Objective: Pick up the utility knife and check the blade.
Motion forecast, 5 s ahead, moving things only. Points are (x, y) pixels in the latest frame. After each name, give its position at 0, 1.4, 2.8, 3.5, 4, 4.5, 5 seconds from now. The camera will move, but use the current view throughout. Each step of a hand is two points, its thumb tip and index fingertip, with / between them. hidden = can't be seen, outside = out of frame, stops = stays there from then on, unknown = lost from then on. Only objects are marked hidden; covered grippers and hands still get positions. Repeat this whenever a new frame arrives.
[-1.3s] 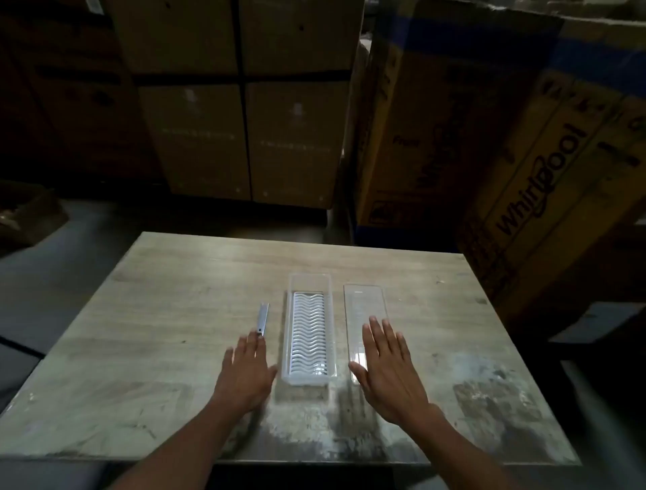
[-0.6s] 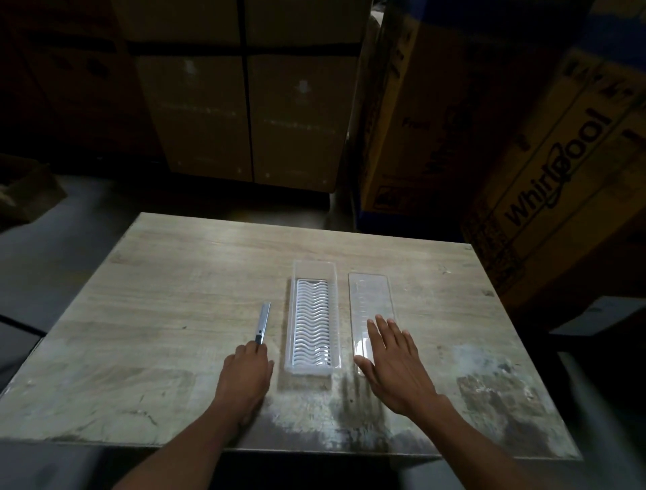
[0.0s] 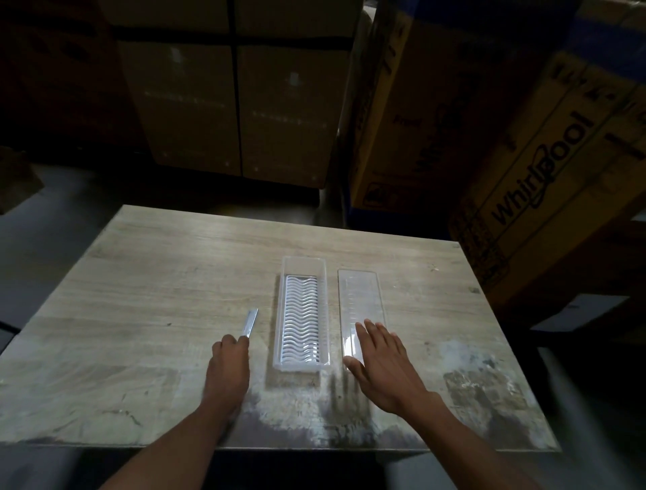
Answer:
utility knife: (247, 329) (356, 257) (386, 244) (380, 239) (377, 234) stops
left hand: (237, 359)/(241, 356) (360, 274)/(352, 271) (388, 285)/(380, 273) (381, 278)/(374, 267) (380, 273)/(374, 261) (375, 263)/(371, 252) (371, 252)/(377, 248)
right hand: (350, 355)/(358, 322) (359, 267)/(357, 237) (401, 215)/(413, 163) (394, 208)/(410, 158) (386, 214)/(402, 163) (378, 223)/(393, 171) (377, 239)/(396, 181)

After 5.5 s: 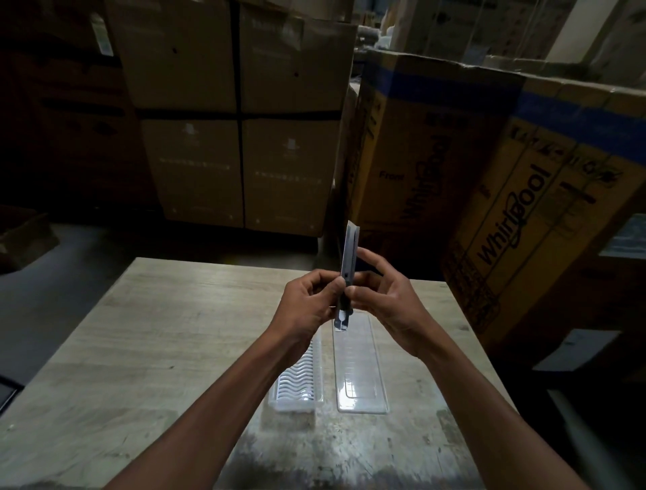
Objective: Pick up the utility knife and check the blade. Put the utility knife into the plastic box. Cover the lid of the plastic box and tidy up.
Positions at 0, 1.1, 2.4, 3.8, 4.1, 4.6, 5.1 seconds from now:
utility knife: (346, 276) (317, 305) (296, 348) (299, 351) (298, 359) stops
clear plastic lid: (358, 362) (358, 362) (358, 362) (358, 362) (358, 362) (359, 349) (309, 331)
left hand: (341, 280)/(348, 278) (320, 317)/(319, 316) (271, 347)/(248, 319) (266, 367)/(246, 343) (270, 372)/(252, 351) (289, 414)/(284, 377) (289, 353)/(292, 355)
right hand: (346, 292)/(354, 249) (312, 344)/(324, 330) (300, 363)/(301, 359) (299, 373)/(299, 368) (332, 331)/(335, 338) (348, 389)/(361, 384) (327, 367)/(337, 355)

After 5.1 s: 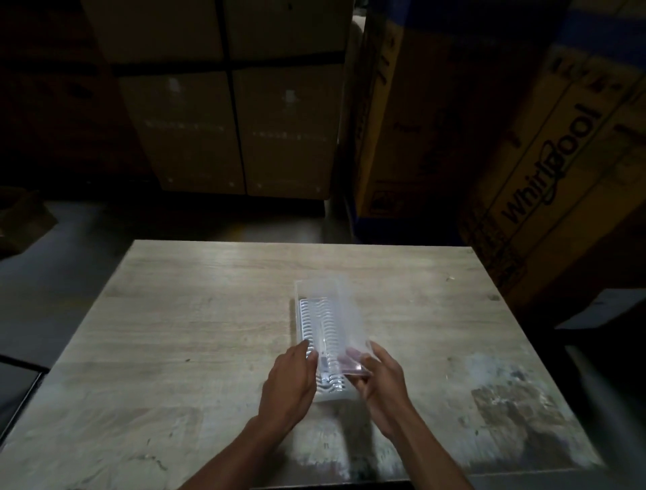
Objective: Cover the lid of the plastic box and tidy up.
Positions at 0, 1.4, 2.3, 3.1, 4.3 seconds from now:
clear plastic lid: (336, 325) (322, 339) (320, 343) (321, 344) (322, 338)
left hand: (314, 348)/(317, 348) (299, 395)/(298, 392) (299, 395)/(297, 400) (300, 395)/(293, 381) (303, 369)/(301, 330)
right hand: (356, 358)/(364, 342) (349, 389)/(352, 383) (348, 393)/(353, 396) (349, 393)/(356, 390) (345, 393)/(341, 332)

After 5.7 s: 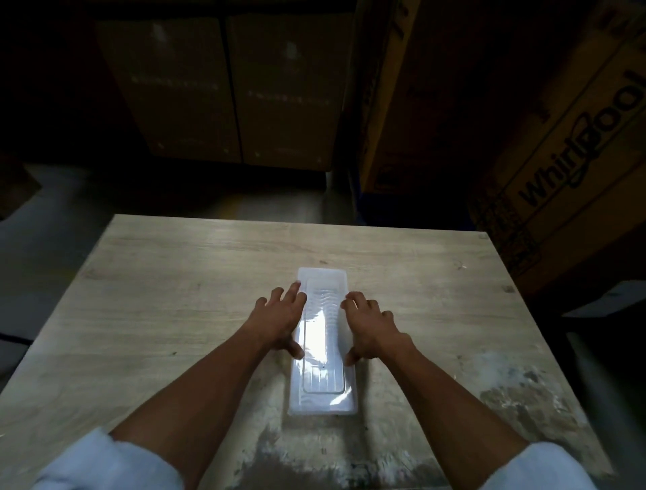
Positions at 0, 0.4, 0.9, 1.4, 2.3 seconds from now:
left hand: (299, 356)/(301, 294) (300, 357)/(305, 291) (300, 357)/(302, 281) (300, 357)/(305, 284) (303, 352)/(303, 303)
right hand: (345, 364)/(345, 302) (347, 363)/(341, 289) (343, 363)/(343, 284) (347, 364)/(342, 286) (346, 362)/(342, 303)

